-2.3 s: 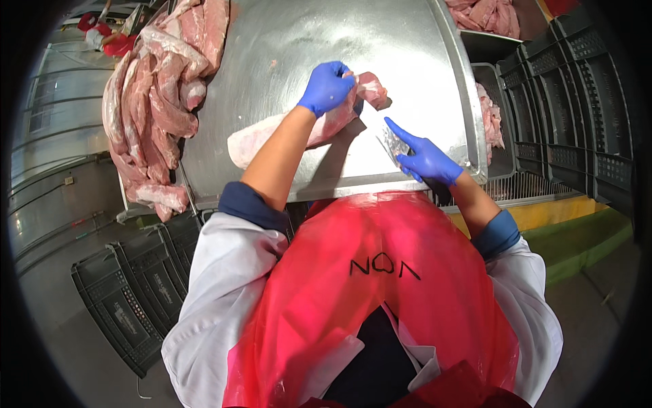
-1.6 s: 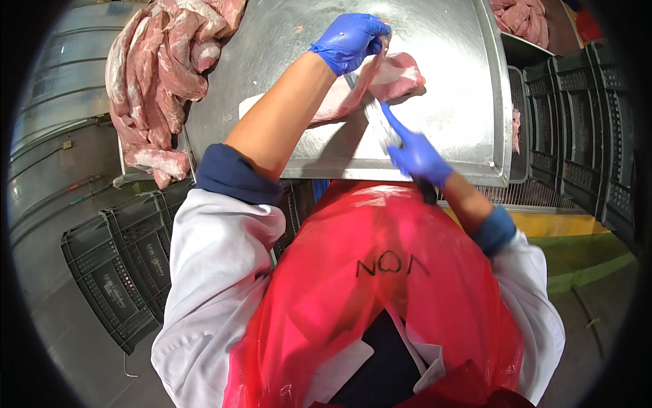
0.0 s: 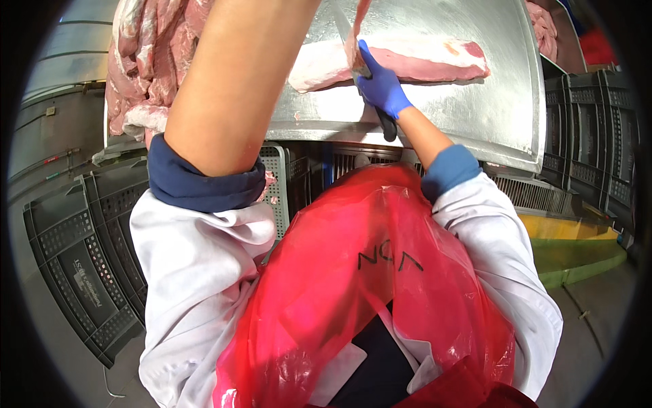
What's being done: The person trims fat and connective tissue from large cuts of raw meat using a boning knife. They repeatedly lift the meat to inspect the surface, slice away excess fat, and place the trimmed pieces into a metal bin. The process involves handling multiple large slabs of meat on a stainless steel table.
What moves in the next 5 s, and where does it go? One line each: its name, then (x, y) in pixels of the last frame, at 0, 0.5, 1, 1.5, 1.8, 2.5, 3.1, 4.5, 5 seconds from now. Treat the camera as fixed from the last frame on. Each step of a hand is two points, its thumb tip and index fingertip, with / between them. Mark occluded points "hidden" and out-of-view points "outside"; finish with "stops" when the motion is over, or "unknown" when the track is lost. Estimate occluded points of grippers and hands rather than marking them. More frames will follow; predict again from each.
black-handled knife: (359, 67) (339, 102) (306, 75) (314, 103) (450, 94) (477, 76) (462, 93) (457, 50) (455, 93)
long pork loin: (392, 61) (392, 61) (392, 61) (392, 61) (392, 61) (392, 61) (389, 63) (413, 63) (406, 60)
right hand: (363, 84)/(363, 49) (340, 110)/(338, 74) (305, 93)/(314, 60) (340, 113)/(324, 70) (452, 119)/(457, 79) (472, 92)/(488, 70) (456, 103)/(477, 82) (456, 69)/(465, 43) (452, 98)/(454, 67)

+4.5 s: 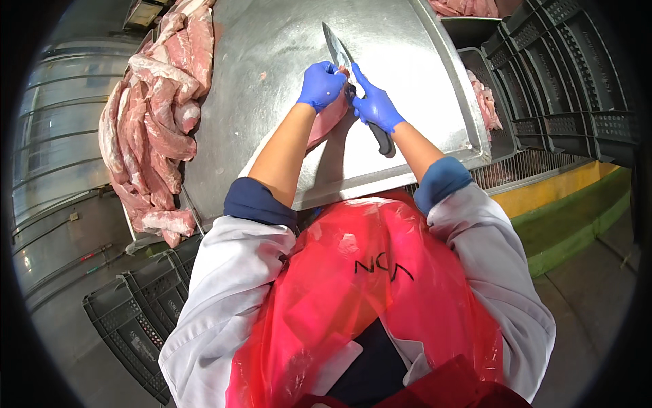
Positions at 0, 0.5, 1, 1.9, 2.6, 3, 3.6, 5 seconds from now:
black-handled knife: (351, 87) (362, 133) (335, 126) (308, 161) (299, 176) (298, 183) (291, 184) (392, 139)
long strip of fat trimming: hidden hidden (321, 82) (283, 97) (238, 121) (204, 119) (178, 150) (515, 86)
left hand: (342, 74)/(335, 82) (326, 63)/(324, 70) (327, 57)/(326, 62) (273, 43)/(274, 48) (200, 55)/(203, 61) (171, 79)/(173, 86) (127, 142)/(129, 145) (456, 75)/(471, 34)
right hand: (357, 106)/(358, 73) (359, 140)/(354, 106) (335, 133)/(335, 101) (310, 173)/(311, 137) (302, 181)/(296, 147) (302, 192)/(294, 158) (306, 197)/(293, 168) (395, 154)/(402, 116)

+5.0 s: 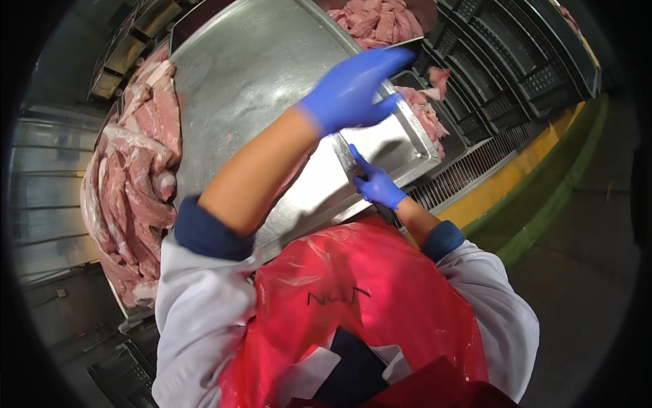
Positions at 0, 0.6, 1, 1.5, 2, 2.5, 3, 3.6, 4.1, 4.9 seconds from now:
black-handled knife: (351, 168) (307, 113) (268, 168) (283, 186) (311, 231) (293, 186) (273, 205) (286, 240) (303, 83) (356, 149)
long pork loin: (295, 173) (293, 148) (290, 152) (290, 152) (290, 152) (298, 151) (294, 155) (285, 169) (288, 163) (289, 150)
small scrap of fat: hidden hidden hidden hidden hidden hidden hidden (238, 231) (224, 309) hidden
left hand: (385, 95)/(389, 60) (294, 181)/(259, 159) (251, 232)/(221, 227) (220, 251)/(210, 249) (206, 223)/(199, 222) (269, 195)/(266, 201) (260, 201)/(261, 203) (236, 235)/(238, 235) (225, 311)/(226, 313) (277, 199)/(265, 197)
right hand: (357, 180)/(354, 146) (311, 124)/(306, 97) (285, 172)/(263, 153) (298, 200)/(281, 173) (333, 247)/(316, 219) (301, 205)/(297, 171) (285, 222)/(274, 192) (295, 245)/(274, 225) (315, 100)/(296, 79) (366, 143)/(346, 117)

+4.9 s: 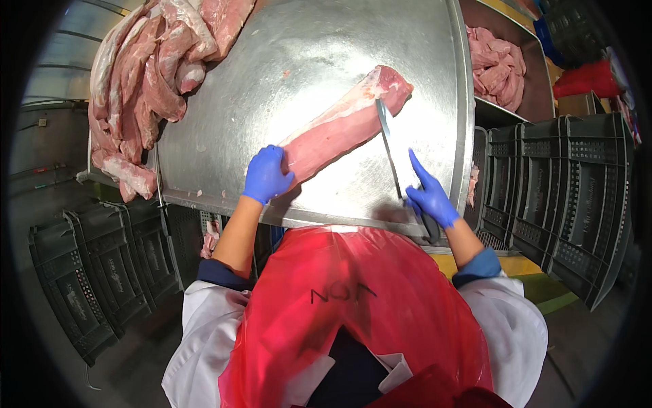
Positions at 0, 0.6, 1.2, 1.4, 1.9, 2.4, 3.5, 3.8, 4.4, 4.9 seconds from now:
black-handled knife: (399, 182) (391, 92) (395, 135) (373, 108) (368, 153) (347, 123) (279, 164) (247, 191) (409, 73) (435, 153)
long pork loin: (338, 129) (352, 122) (345, 124) (339, 127) (333, 133) (324, 139) (318, 140) stops
thin strip of meat trimming: hidden hidden hidden hidden (340, 84) (342, 86) (190, 130) (110, 201) (157, 251) hidden
left hand: (295, 169)/(284, 158) (370, 83)/(361, 84) (364, 78)/(359, 82) (363, 77)/(360, 79) (347, 61)/(345, 65) (354, 66)/(350, 71) (121, 72)/(121, 74) (41, 226)/(40, 211) (112, 259)/(111, 258) (321, 94)/(312, 85)
right hand: (411, 183)/(413, 146) (392, 102)/(399, 74) (400, 138)/(387, 108) (382, 126)/(372, 97) (372, 157)/(367, 122) (352, 138)/(352, 106) (295, 183)/(283, 151) (263, 201)/(244, 175) (403, 83)/(416, 61) (427, 174)/(447, 135)

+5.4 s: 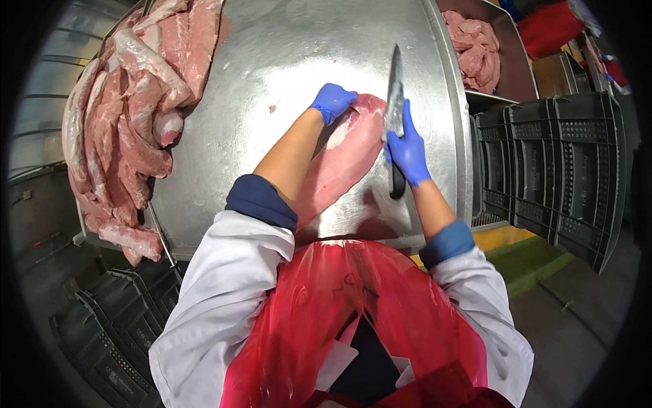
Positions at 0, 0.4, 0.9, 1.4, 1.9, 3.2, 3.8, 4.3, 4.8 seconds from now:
black-handled knife: (393, 120) (383, 154) (371, 127) (376, 181) (370, 207) (365, 202) (436, 193) (450, 202) (439, 170)
long pork loin: (343, 160) (341, 164) (340, 167) (333, 169) (317, 186) (317, 178) (357, 127) (388, 90) (452, 6)
short flap of meat trimming: hidden hidden (372, 107) (342, 116) (230, 192) hidden hidden hidden hidden
cut half of pork loin: hidden hidden hidden hidden hidden (362, 138) outside hidden hidden
fat-capped pork loin: hidden hidden hidden hidden hidden hidden (186, 46) (186, 46) (196, 33)
left hand: (357, 100)/(350, 106) (366, 96)/(362, 104) (375, 95)/(370, 103) (356, 87)/(352, 96) (206, 209)/(202, 187) (312, 196)/(293, 186) (386, 114)/(360, 87) (398, 90)/(385, 66) (215, 75)/(189, 70)
right hand: (393, 136)/(410, 104) (383, 152)/(383, 116) (378, 147)/(372, 115) (382, 186)/(370, 149) (381, 213)/(368, 175) (383, 211)/(357, 185) (438, 208)/(447, 180) (441, 212)/(459, 183) (432, 188)/(449, 161)

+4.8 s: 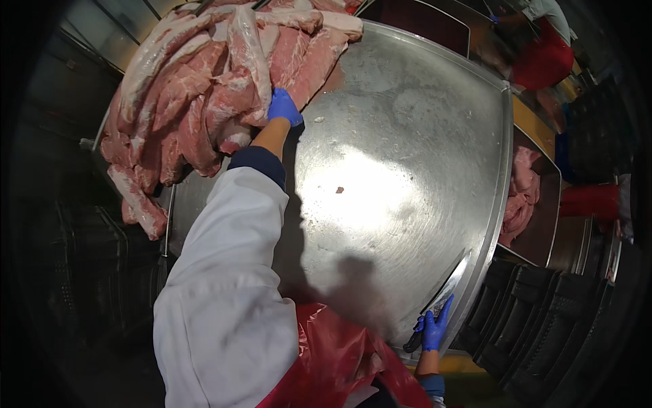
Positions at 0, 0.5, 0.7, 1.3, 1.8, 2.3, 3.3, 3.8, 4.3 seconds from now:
black-handled knife: (440, 301) (440, 303) (439, 304) (438, 296) (435, 296) (417, 193) (386, 217) (364, 260) (376, 353)
fat-capped pork loin: (314, 69) (315, 71) (329, 81) (353, 208) (356, 212) (363, 209) stops
left hand: (300, 113)/(281, 92) (310, 117)/(289, 97) (340, 126)/(319, 108) (315, 224)/(309, 199) (374, 187)/(362, 148) (387, 171)/(384, 138) (387, 188)/(384, 156) unknown
right hand: (427, 313)/(452, 297) (427, 314)/(451, 299) (427, 314)/(451, 300) (424, 309)/(449, 294) (424, 308)/(449, 292) (414, 200)/(429, 177) (386, 224)/(399, 196) (364, 270)/(379, 242) (373, 370)/(387, 345)

